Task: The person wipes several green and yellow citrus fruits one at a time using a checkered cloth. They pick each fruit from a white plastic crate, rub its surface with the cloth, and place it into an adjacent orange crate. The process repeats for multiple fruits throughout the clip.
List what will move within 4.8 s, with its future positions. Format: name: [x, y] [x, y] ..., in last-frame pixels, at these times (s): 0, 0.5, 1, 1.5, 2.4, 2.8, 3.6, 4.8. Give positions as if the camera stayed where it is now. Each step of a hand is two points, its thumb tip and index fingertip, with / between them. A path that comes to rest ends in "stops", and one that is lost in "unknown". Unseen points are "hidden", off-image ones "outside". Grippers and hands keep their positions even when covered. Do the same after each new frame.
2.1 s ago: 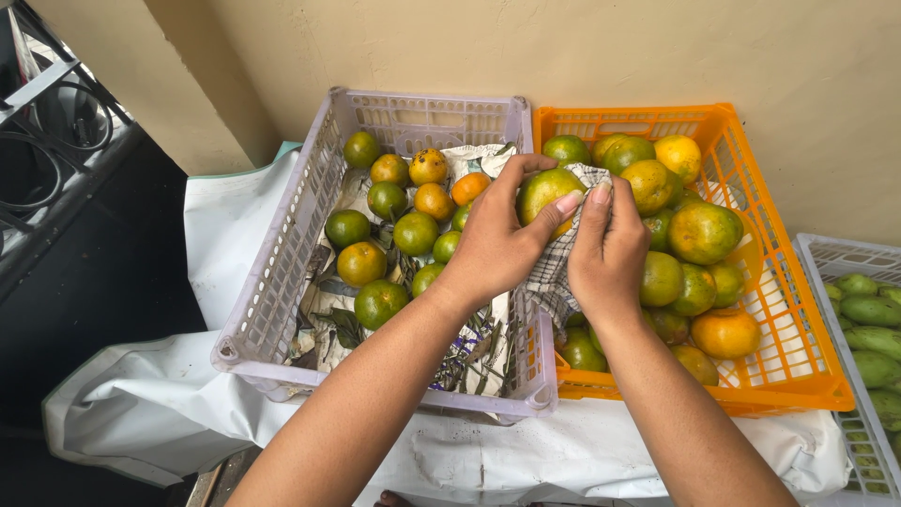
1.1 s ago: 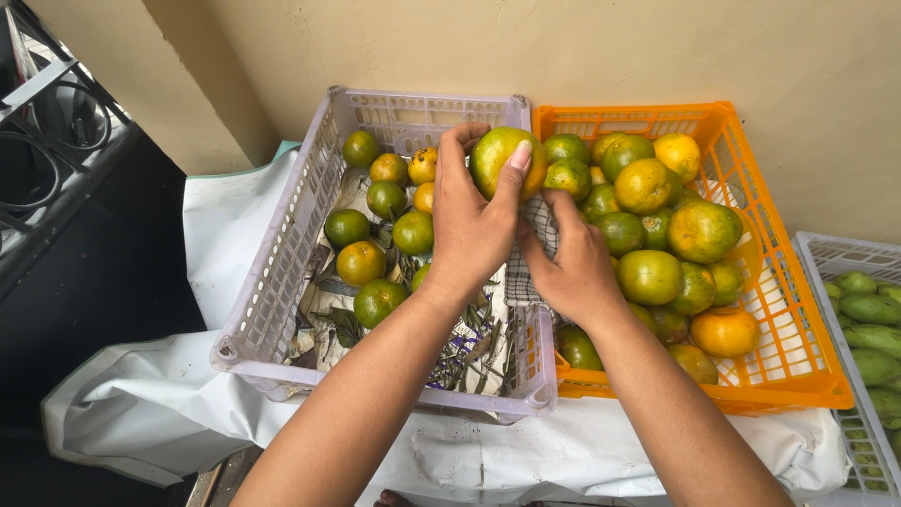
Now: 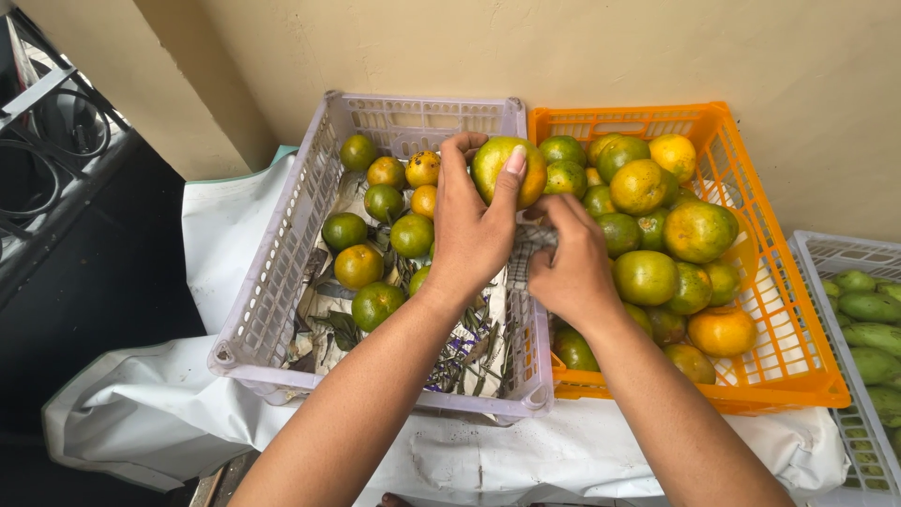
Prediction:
checkered cloth: [527, 256] [517, 276] [534, 289] [534, 289] [534, 289] [534, 289] [534, 289] [503, 238]
yellow-green citrus fruit: [508, 173] [505, 170] [516, 176] [545, 191] [564, 221] [564, 228] hidden [570, 237]
green citrus fruit: [427, 283] [427, 283] [427, 283] [427, 283] [427, 283] [427, 283] hidden [429, 254]
left hand: [514, 152]/[482, 135] [508, 148]/[475, 129] [519, 155]/[489, 139] [535, 172]/[524, 156] [546, 223]/[545, 208] [545, 223]/[545, 211] [504, 185]/[493, 195] [455, 285]/[415, 243]
right hand: [548, 251]/[526, 210] [513, 242]/[511, 242] [515, 236]/[541, 176] [530, 220]/[573, 154] [571, 217]/[568, 204] [557, 224]/[559, 216] [531, 237]/[525, 233] [458, 285]/[441, 243]

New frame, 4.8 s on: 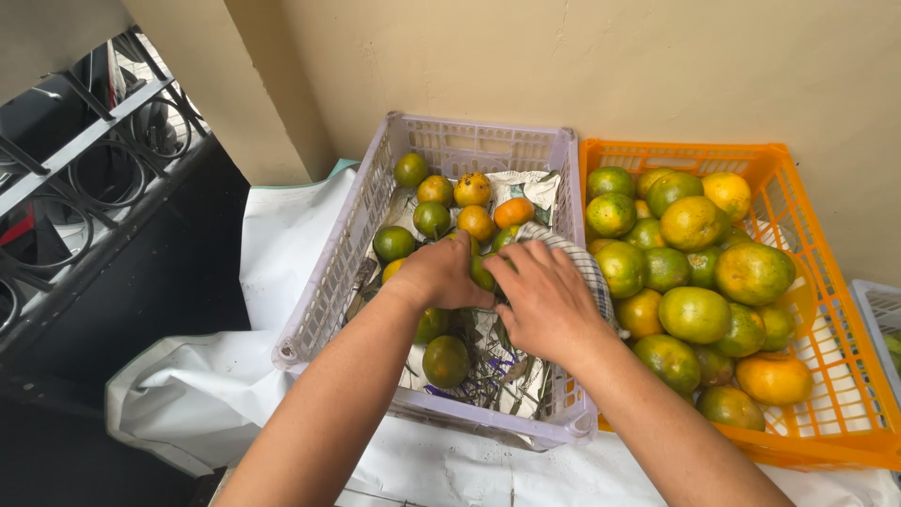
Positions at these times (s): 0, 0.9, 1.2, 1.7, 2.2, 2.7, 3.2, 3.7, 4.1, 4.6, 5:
checkered cloth: [574, 268] [632, 275] [639, 279] [597, 277] [574, 260] [594, 279] [603, 276] [591, 279] [588, 276] stops
green citrus fruit: [479, 275] [523, 235] [583, 242] [588, 238] [569, 225] [591, 237] [596, 241] [579, 231] [576, 237] stops
left hand: [500, 306]/[461, 263] [563, 247]/[523, 208] [613, 228]/[579, 214] [599, 238]/[584, 218] [589, 212]/[582, 204] [596, 225]/[592, 208] [586, 226]/[593, 211] [599, 232]/[579, 204] [569, 204]/[577, 215] [579, 211]/[597, 224] [573, 208]/[574, 221]
right hand: [504, 307]/[491, 266] [691, 204]/[690, 205] [706, 234]/[638, 230] [625, 234]/[616, 206] [591, 253]/[597, 197] [616, 249]/[619, 218] [662, 248]/[628, 228] [594, 254]/[613, 196] [581, 268]/[602, 204] [600, 252]/[608, 195] [596, 259]/[603, 201]

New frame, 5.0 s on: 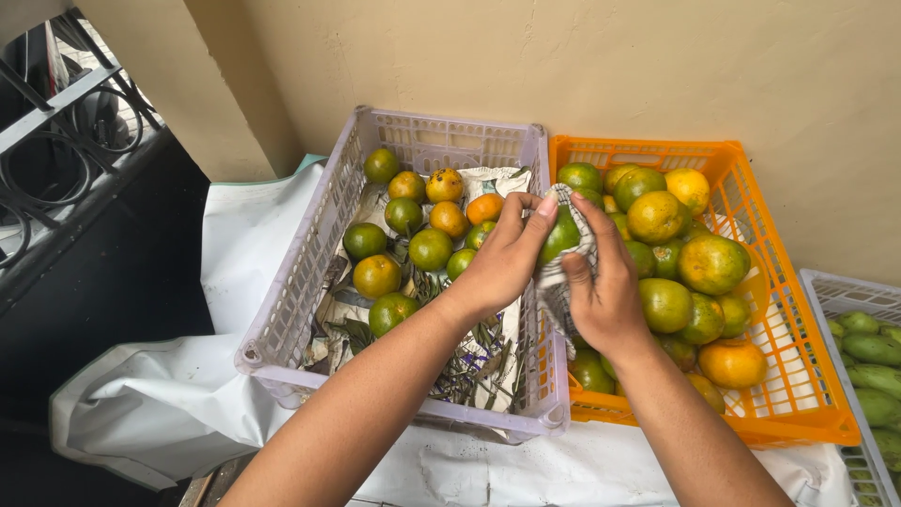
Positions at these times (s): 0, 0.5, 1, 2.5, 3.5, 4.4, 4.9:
checkered cloth: [566, 262] [567, 269] [575, 279] [577, 272] [569, 279] [593, 271] [571, 279]
green citrus fruit: [556, 232] [554, 235] [562, 236] [578, 221] [561, 231] [572, 238] [568, 234]
left hand: [548, 200]/[549, 213] [570, 226]/[547, 211] [576, 248]/[584, 212] [558, 211]/[562, 188] [573, 231]/[576, 193] [583, 226]/[569, 207] [568, 228]/[575, 193]
right hand: [571, 251]/[576, 193] [587, 255]/[574, 193] [613, 232]/[594, 190] [588, 242]/[599, 203] [584, 248]/[588, 197] [631, 241]/[607, 229] [596, 239]/[593, 198]

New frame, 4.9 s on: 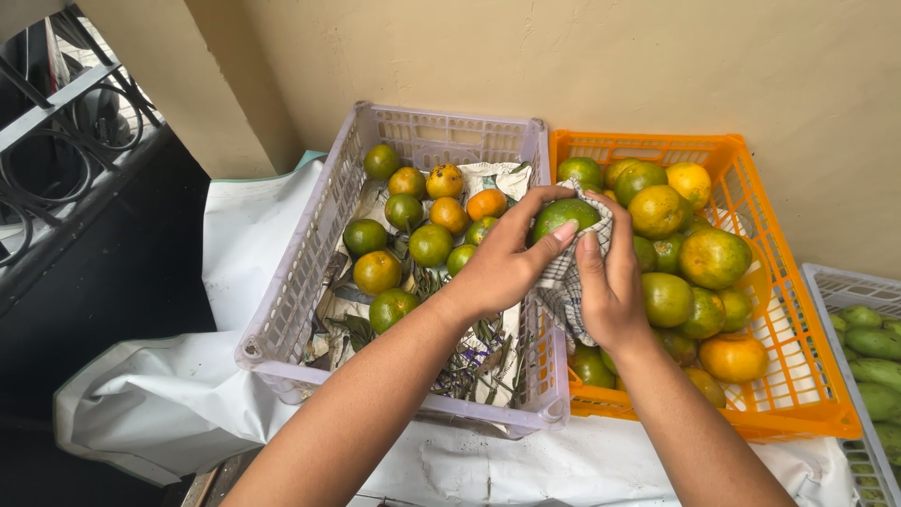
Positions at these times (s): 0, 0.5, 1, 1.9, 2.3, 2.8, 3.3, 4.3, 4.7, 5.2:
left hand: [567, 222]/[575, 187] [578, 230]/[586, 194] [579, 230]/[584, 193] [579, 227]/[583, 194] [577, 226]/[581, 191] [575, 225]/[580, 194] [574, 223]/[581, 195] [575, 226]/[580, 197] [548, 206]/[558, 194] [553, 208]/[559, 202]
right hand: [595, 232]/[592, 191] [604, 228]/[591, 202] [605, 223]/[585, 204] [605, 229]/[588, 205] [628, 230]/[599, 211] [626, 230]/[598, 213] [614, 230]/[592, 204] [607, 229]/[590, 204] [620, 223]/[597, 196] [618, 224]/[594, 191]

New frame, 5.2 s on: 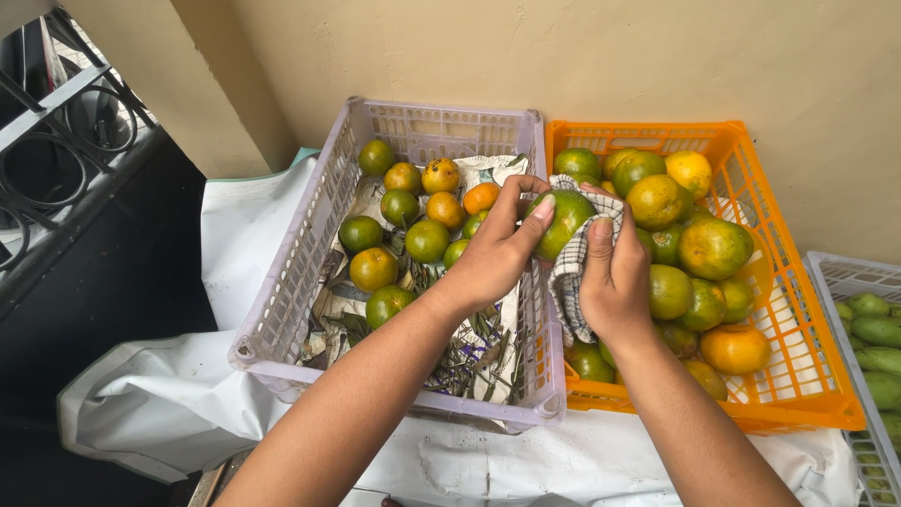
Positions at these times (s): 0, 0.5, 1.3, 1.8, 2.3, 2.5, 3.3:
right hand: [612, 216]/[588, 182] [611, 224]/[590, 192] [579, 229]/[585, 190] [591, 228]/[584, 193] [575, 231]/[581, 190] stops

